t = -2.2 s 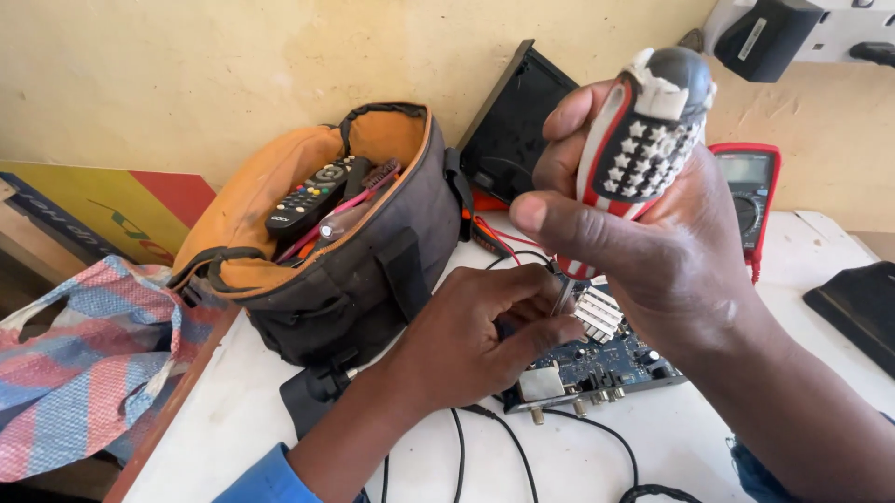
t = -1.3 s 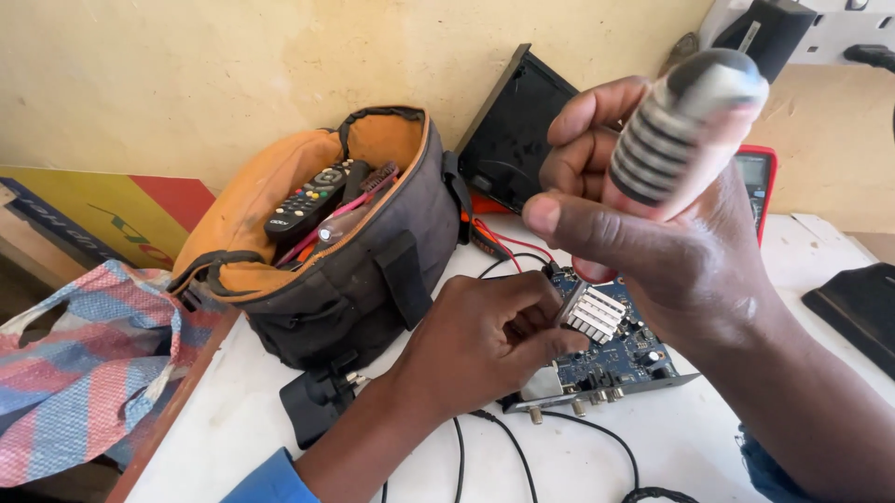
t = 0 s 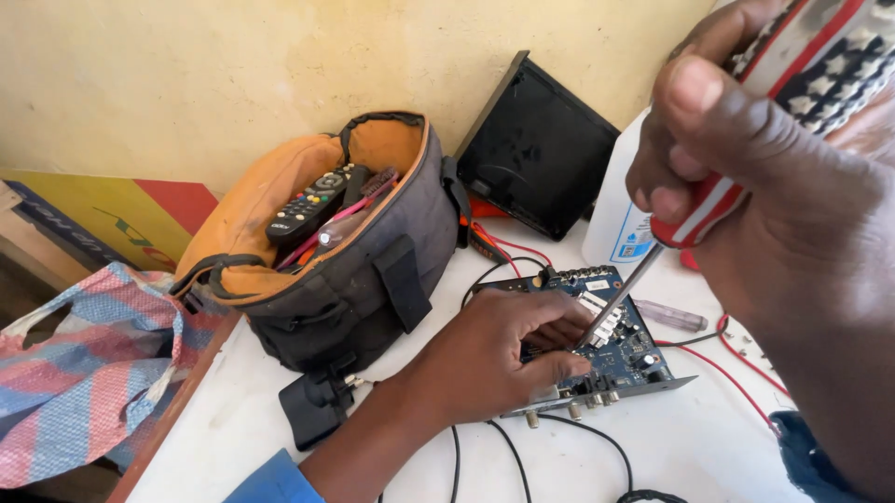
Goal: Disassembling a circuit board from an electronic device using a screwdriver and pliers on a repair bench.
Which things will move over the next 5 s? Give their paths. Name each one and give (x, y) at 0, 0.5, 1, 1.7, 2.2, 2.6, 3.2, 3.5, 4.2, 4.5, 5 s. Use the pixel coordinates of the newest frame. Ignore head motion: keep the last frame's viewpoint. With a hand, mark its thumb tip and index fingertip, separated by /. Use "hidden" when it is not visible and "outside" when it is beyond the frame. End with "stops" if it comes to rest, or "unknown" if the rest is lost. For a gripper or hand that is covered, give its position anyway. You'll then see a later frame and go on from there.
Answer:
stars-and-stripes handled screwdriver: (727, 175) outside outside (832, 91) (715, 144) (679, 166) (615, 207) (581, 202) (741, 84) (668, 67) (379, 217)
blue circuit board with rear panel: (598, 340) (598, 340) (598, 340) (594, 352) (589, 337) (591, 330) (576, 337) (561, 346) (569, 395) (574, 394) (551, 385)
left hand: (588, 363)/(596, 338) (757, 359)/(774, 338) (685, 308)/(658, 263) (608, 360)/(570, 266) (597, 339)/(551, 249) (581, 303)/(530, 245) (570, 322)/(531, 255) (565, 349)/(526, 271) (575, 390)/(527, 304) (581, 391)/(527, 304) (578, 366)/(573, 280)

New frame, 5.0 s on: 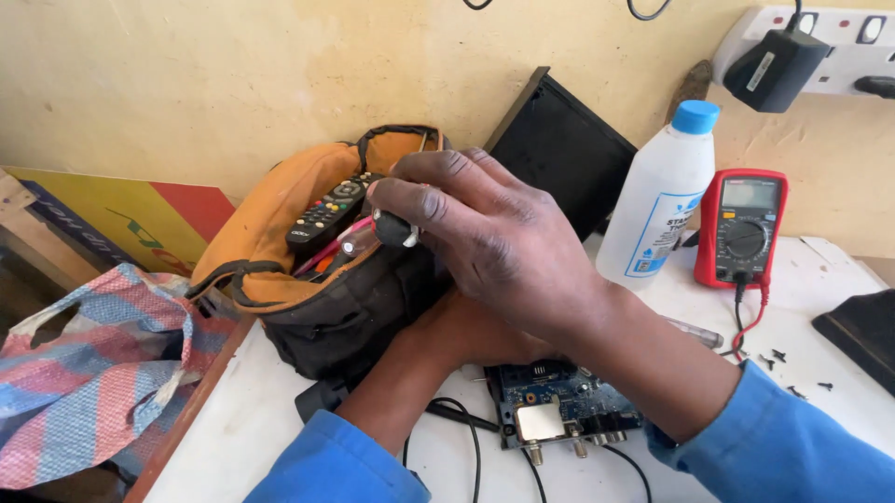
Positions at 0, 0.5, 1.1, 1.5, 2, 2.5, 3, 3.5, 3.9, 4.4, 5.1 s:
stars-and-stripes handled screwdriver: (396, 224) (348, 213) (322, 240) stops
blue circuit board with rear panel: (562, 394) (551, 391) (577, 369) (577, 358) (617, 226) (607, 231) (601, 272) (615, 274) (618, 280) (614, 279) (549, 301)
left hand: (587, 375)/(583, 290) (573, 352)/(558, 276) (550, 333)/(545, 286) (572, 319)/(577, 243) (558, 240)/(528, 176) (561, 269)/(548, 206) (579, 318)/(549, 211) (593, 317)/(549, 228) (595, 323)/(547, 237) (590, 318)/(547, 238) (561, 240)/(530, 209)
right hand: (418, 210)/(382, 198) (412, 218)/(318, 188) (515, 222)/(493, 209) (566, 327)/(557, 267) (647, 205)/(695, 158) (673, 190)/(711, 181) (613, 221)/(617, 242) (594, 271)/(584, 249) (593, 280)/(613, 287) (593, 275)/(589, 260) (588, 269)/(598, 287)

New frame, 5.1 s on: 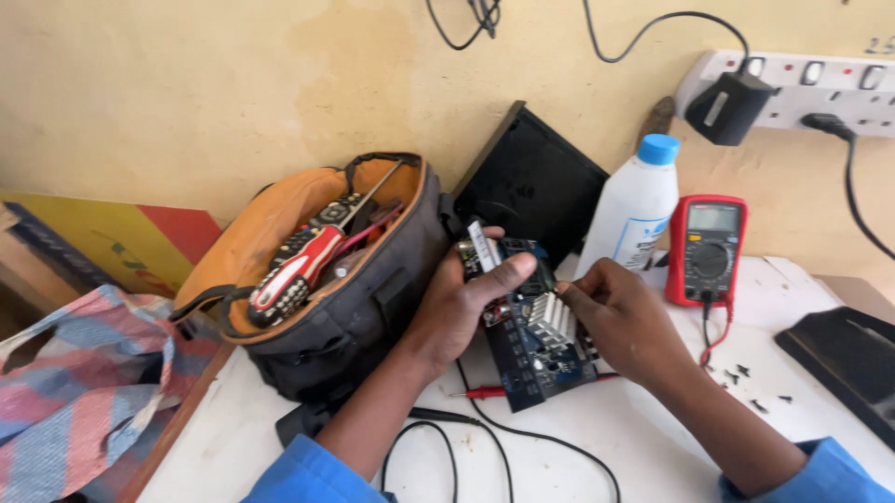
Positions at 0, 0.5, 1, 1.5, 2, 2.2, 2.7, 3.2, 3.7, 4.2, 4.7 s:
blue circuit board with rear panel: (529, 319) (520, 352) (571, 392) stops
orange-handled pliers: (456, 256) (456, 256) (456, 256) (456, 256) (456, 256) (444, 254) (466, 254) (488, 256) (504, 250) (484, 232) (481, 196)
white bottle with blue cap: (632, 217) (632, 217) (632, 217) (632, 217) (632, 217) (632, 217) (656, 232) (615, 228) (626, 225) (656, 224) (656, 224)
left hand: (537, 261)/(510, 230) (497, 289)/(502, 252) (521, 306)/(520, 311) (483, 295)/(476, 262) (483, 287)/(470, 250) (485, 277)/(472, 242) (491, 274)/(485, 238) (500, 264)/(502, 240) (504, 232)/(496, 214) (534, 240)/(510, 239) (532, 232)/(508, 239)
right hand: (565, 287)/(575, 304) (665, 193)/(623, 238) (538, 271)/(538, 275) (491, 270)/(482, 263) (491, 269)/(492, 261) (501, 255)/(490, 237) (510, 250)/(503, 240) (612, 165)/(700, 99) (598, 191)/(676, 141) (569, 213)/(707, 119) (554, 220)/(687, 125)

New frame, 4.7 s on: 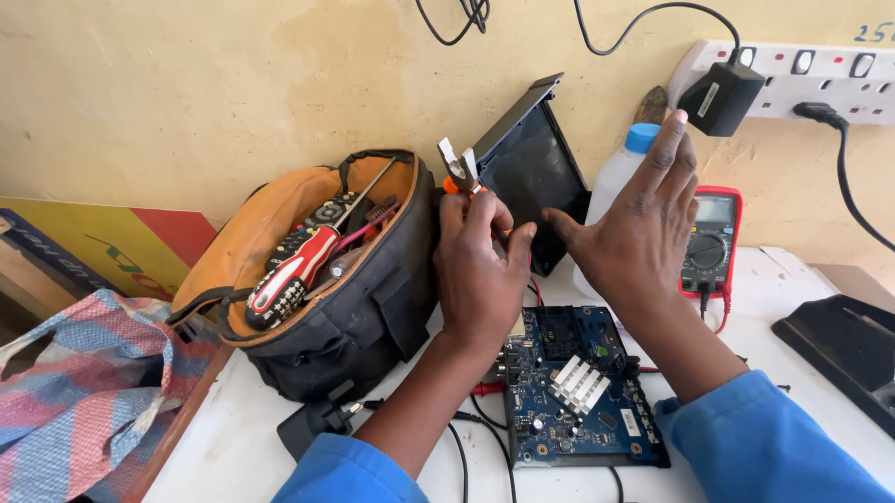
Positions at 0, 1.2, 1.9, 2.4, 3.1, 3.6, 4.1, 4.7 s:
blue circuit board with rear panel: (576, 386) (576, 386) (576, 386) (576, 386) (576, 386) (567, 390) (546, 384) (524, 227)
orange-handled pliers: (468, 189) (576, 167) (616, 268) (594, 261) (563, 188) (573, 167) (593, 156) (671, 66)
left hand: (527, 226)/(503, 232) (565, 221)/(572, 236) (590, 238)/(537, 264) (577, 284)/(566, 239) (573, 214)/(540, 218) (567, 342)/(540, 292) (564, 324)/(542, 313) (474, 188)/(489, 187)
right hand: (549, 214)/(680, 115) (549, 185)/(574, 184) (568, 155)/(572, 185) (575, 157)/(574, 166) (552, 243)/(561, 192) (558, 234)/(547, 183) (562, 210)/(550, 181) (609, 129)/(596, 135)

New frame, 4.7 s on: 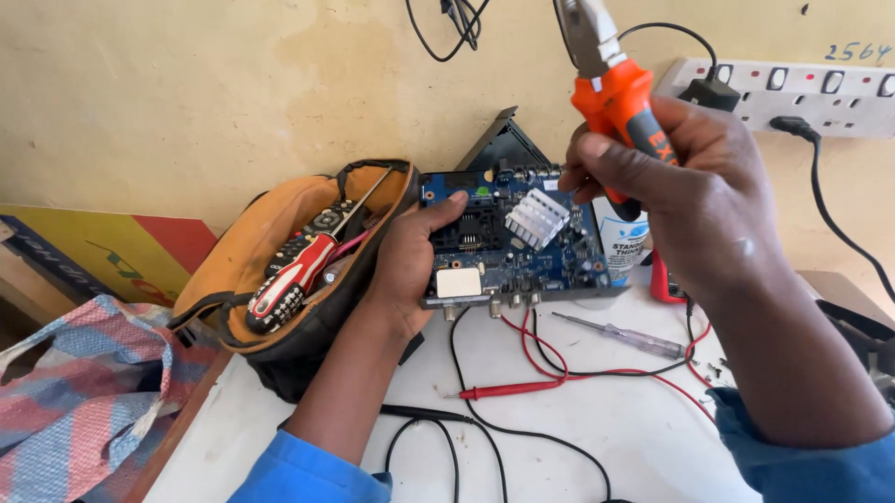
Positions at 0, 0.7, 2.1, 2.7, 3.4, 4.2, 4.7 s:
blue circuit board with rear panel: (515, 235) (490, 185) (465, 209) (467, 217) (462, 230) (446, 225) (444, 226)
orange-handled pliers: (615, 98) (542, 284) (546, 330) (558, 339) (558, 331) (559, 326) (550, 331)
left hand: (465, 197)/(480, 196) (419, 176)/(427, 169) (410, 189)/(415, 176) (461, 210)/(424, 178) (450, 224)/(407, 198) (433, 215)/(399, 188) (432, 214)/(391, 181)
right hand: (587, 143)/(576, 149) (548, 315)/(515, 310) (569, 338)/(537, 367) (564, 364)/(531, 363) (565, 373)/(576, 353) (581, 374)/(562, 358) (596, 356)/(534, 356)

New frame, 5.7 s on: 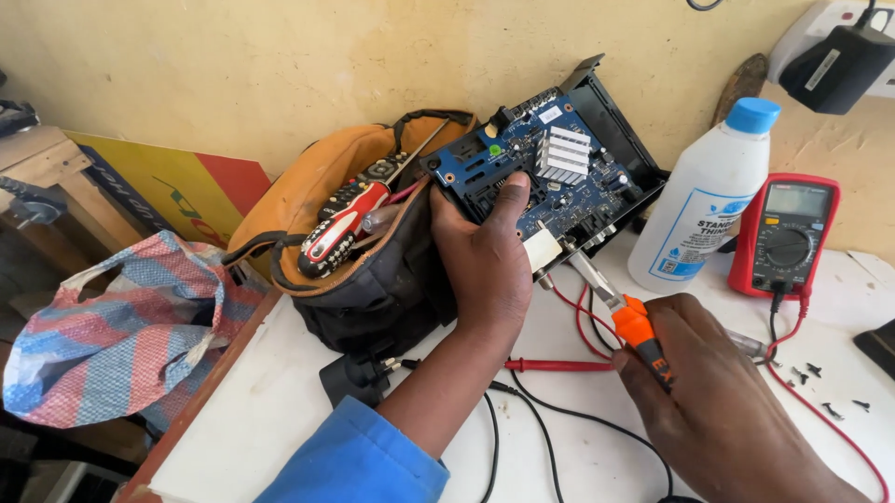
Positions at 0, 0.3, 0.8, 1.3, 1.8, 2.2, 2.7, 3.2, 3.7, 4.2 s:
orange-handled pliers: (632, 321) (624, 328) (617, 320) (632, 322) (598, 352) (603, 356) (609, 347) (597, 350) (605, 354) (610, 348)
right hand: (619, 359)/(636, 357) (628, 372)/(619, 365) (644, 342)/(588, 337) (624, 360)/(641, 355) (624, 371)/(568, 361) (632, 359)/(581, 379) (599, 377)/(623, 371) (610, 367)/(564, 364) (624, 360)/(582, 381) (600, 376)/(604, 365)

